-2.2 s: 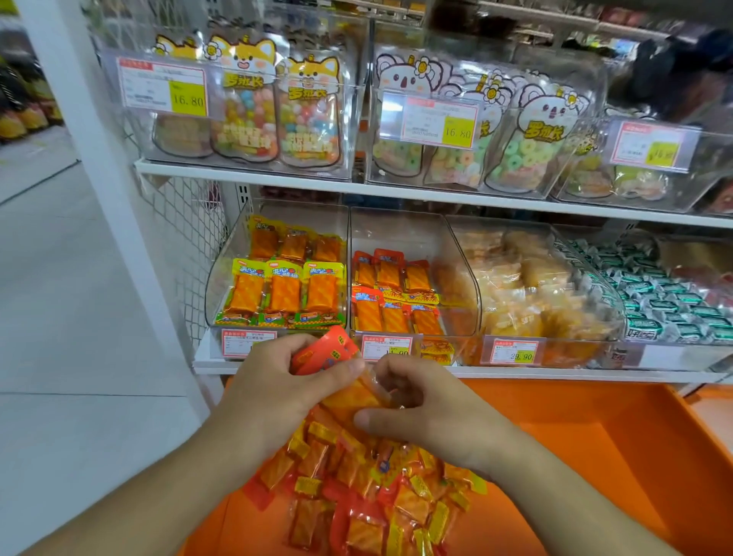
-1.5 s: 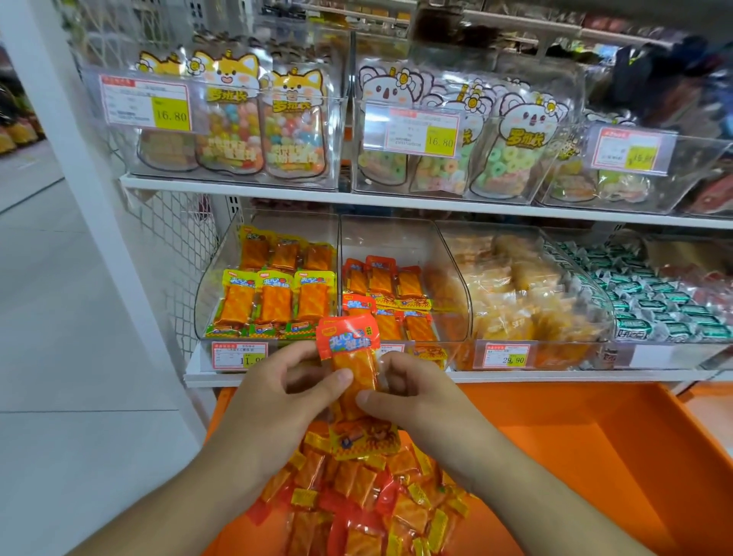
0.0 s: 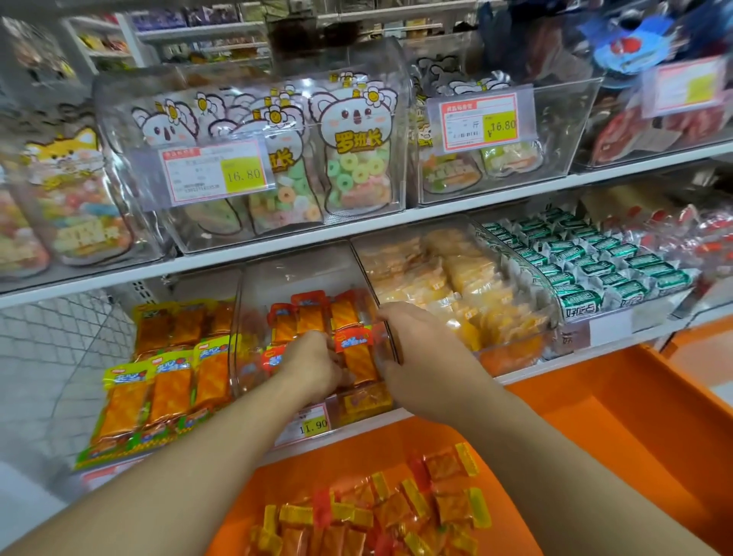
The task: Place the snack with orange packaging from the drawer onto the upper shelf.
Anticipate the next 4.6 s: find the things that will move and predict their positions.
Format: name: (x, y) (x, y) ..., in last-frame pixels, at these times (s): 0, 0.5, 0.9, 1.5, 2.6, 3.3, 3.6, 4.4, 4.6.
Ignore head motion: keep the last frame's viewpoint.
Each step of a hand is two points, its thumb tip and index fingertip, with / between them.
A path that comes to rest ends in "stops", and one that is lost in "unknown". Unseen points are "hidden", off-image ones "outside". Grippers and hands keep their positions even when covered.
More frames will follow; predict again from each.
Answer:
bunch of orange snack packets with red tops: hidden hidden hidden (315, 552) outside (231, 509) (217, 541) (228, 552) (236, 543)
left hand: (357, 382)/(344, 361) (354, 383)/(341, 347) outside outside/(274, 522) (261, 533)/(273, 540) (199, 469)/(235, 470) (211, 496)/(252, 497) outside/(233, 508) outside/(251, 505)
right hand: (385, 353)/(374, 305) (388, 359)/(375, 328) (421, 533)/(412, 513) (340, 553)/(352, 496) (317, 493)/(318, 494) (287, 478)/(270, 466) (282, 472)/(247, 462) (271, 489)/(279, 466) (260, 489)/(270, 454)

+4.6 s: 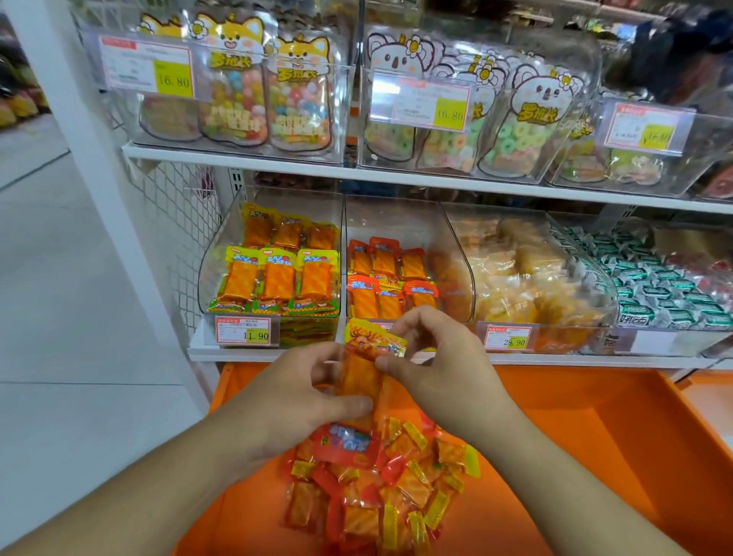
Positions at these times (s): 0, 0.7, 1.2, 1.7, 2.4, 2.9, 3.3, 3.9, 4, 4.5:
bunch of orange snack packets with red tops: (361, 387) (357, 355) (362, 364) (368, 358) (388, 299) (387, 304) (387, 304) (392, 301) stops
left hand: (372, 408)/(373, 367) (352, 333)/(354, 333) (359, 367)/(354, 330) (370, 357)/(371, 318) (395, 287)/(394, 279) (402, 299)/(388, 278) (400, 302)/(393, 286) (420, 296)/(405, 270) (425, 295)/(414, 269) (350, 451)/(351, 434)
right hand: (380, 359)/(396, 335) (384, 355)/(375, 351) (368, 363)/(375, 362) (373, 346)/(385, 353) (459, 292)/(463, 259) (464, 295)/(466, 262) (465, 298)/(464, 262) (464, 303)/(463, 262) (469, 304)/(463, 265) (452, 455)/(443, 430)

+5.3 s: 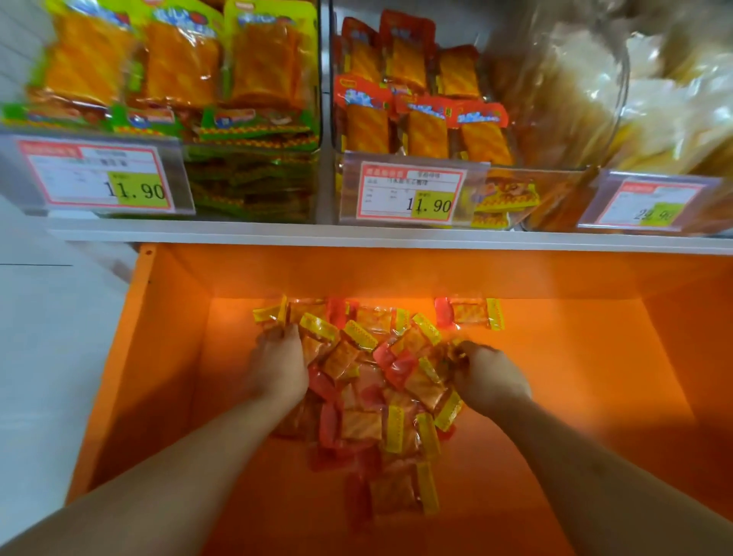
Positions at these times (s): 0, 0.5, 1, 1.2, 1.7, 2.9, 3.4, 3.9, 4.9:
orange snack packet with yellow-green wrapper: hidden (426, 345) (450, 337) (443, 387) (445, 270) outside (85, 46) (79, 42) (79, 42)
bunch of orange snack packets with red tops: (307, 347) (313, 353) (321, 310) (293, 353) (343, 272) outside outside (316, 90) (389, 190)
left hand: (303, 357)/(295, 325) (314, 369)/(302, 365) (329, 312)/(342, 319) (424, 374)/(393, 342) (397, 412)/(411, 254) unknown
right hand: (458, 367)/(456, 355) (450, 348)/(450, 346) (498, 373)/(480, 340) (493, 452)/(430, 376) (508, 194)/(600, 58) (40, 20)/outside (27, 50)/outside (157, 35)/(248, 112) (535, 173)/outside

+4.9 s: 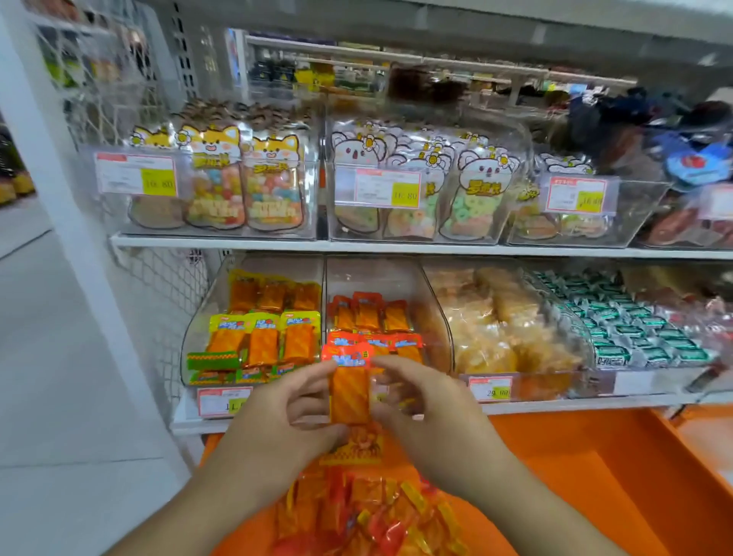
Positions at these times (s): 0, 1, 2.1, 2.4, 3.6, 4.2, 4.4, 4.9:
bunch of orange snack packets with red tops: (350, 397) (411, 355) stops
bunch of orange snack packets with red tops: hidden hidden outside (348, 550) (347, 419) (353, 421) (350, 417) (350, 408)
left hand: (351, 445)/(341, 368) (425, 361)/(420, 336) outside outside (321, 390)/(332, 400) (327, 419)/(341, 426) (330, 427)/(335, 415) (331, 460)/(339, 406)
right hand: (373, 402)/(368, 354) (437, 360)/(443, 322) outside/(409, 519) outside/(391, 528) (368, 402)/(381, 408) (365, 401)/(365, 414) (381, 394)/(383, 401) (366, 415)/(369, 400)

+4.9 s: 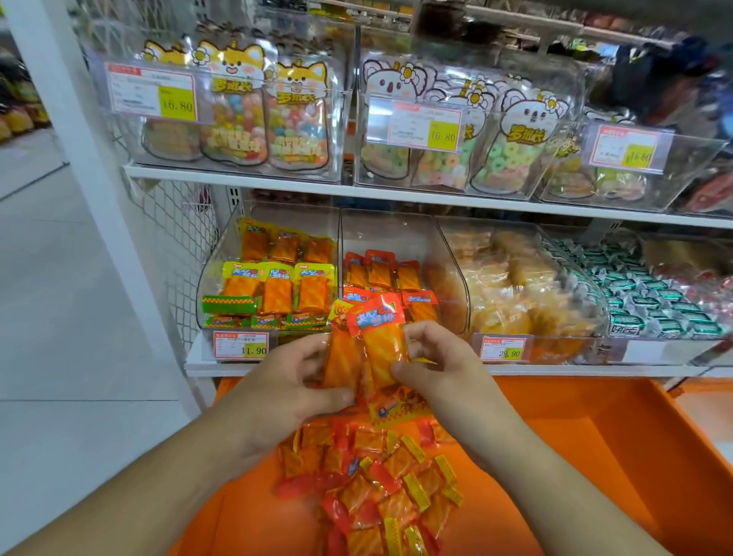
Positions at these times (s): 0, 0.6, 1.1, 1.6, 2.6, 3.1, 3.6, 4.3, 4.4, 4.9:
bunch of orange snack packets with red tops: (371, 355) (371, 351) (372, 364) (367, 385) (362, 377) (376, 327) (366, 261) (359, 267) stops
left hand: (351, 403)/(359, 354) (365, 417)/(370, 335) (365, 400)/(358, 340) (350, 405)/(347, 366) (368, 376)/(355, 357) (371, 324)/(355, 298) (342, 337)/(344, 288) (340, 338)/(345, 288) (341, 338)/(346, 288) (344, 322)/(348, 270)
right hand: (388, 361)/(391, 348) (380, 358)/(397, 357) (398, 376)/(375, 336) (378, 399)/(366, 351) (365, 386)/(395, 407) (378, 337)/(394, 318) (367, 263)/(379, 247) (350, 283)/(361, 251) (347, 285)/(360, 252) (365, 283)/(374, 251)

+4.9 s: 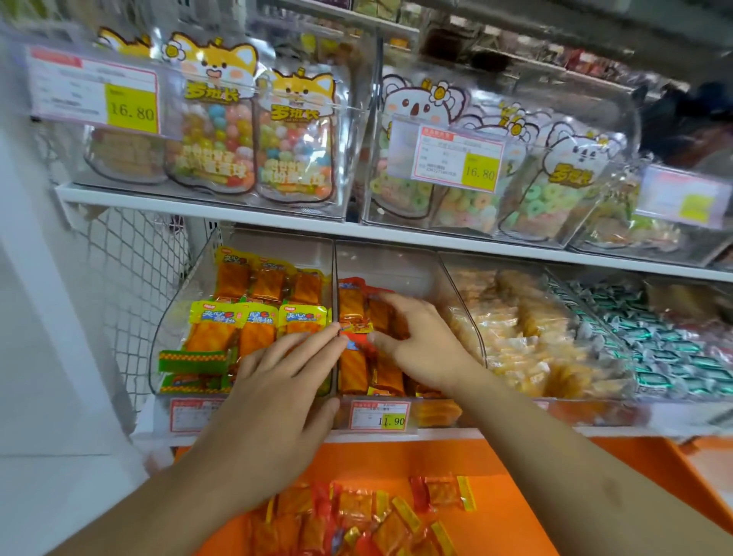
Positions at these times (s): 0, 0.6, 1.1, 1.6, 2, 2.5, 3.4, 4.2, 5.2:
bunch of orange snack packets with red tops: hidden (316, 542) (311, 520) (310, 514) (343, 541) (354, 504) (358, 474) (366, 532) (366, 470)
left hand: (342, 392)/(349, 325) outside/(294, 520) (283, 531)/(273, 501) (274, 496)/(275, 499) (299, 509)/(296, 499) (319, 467)/(338, 495) (326, 430)/(350, 446) (361, 531)/(356, 496) (366, 496)/(339, 417)
right hand: (364, 333)/(374, 293) outside (346, 536)/(360, 490) (373, 512)/(372, 507) (388, 528)/(399, 517) (409, 511)/(405, 491) (432, 442)/(407, 425) (385, 526)/(361, 448) (378, 476)/(391, 490)

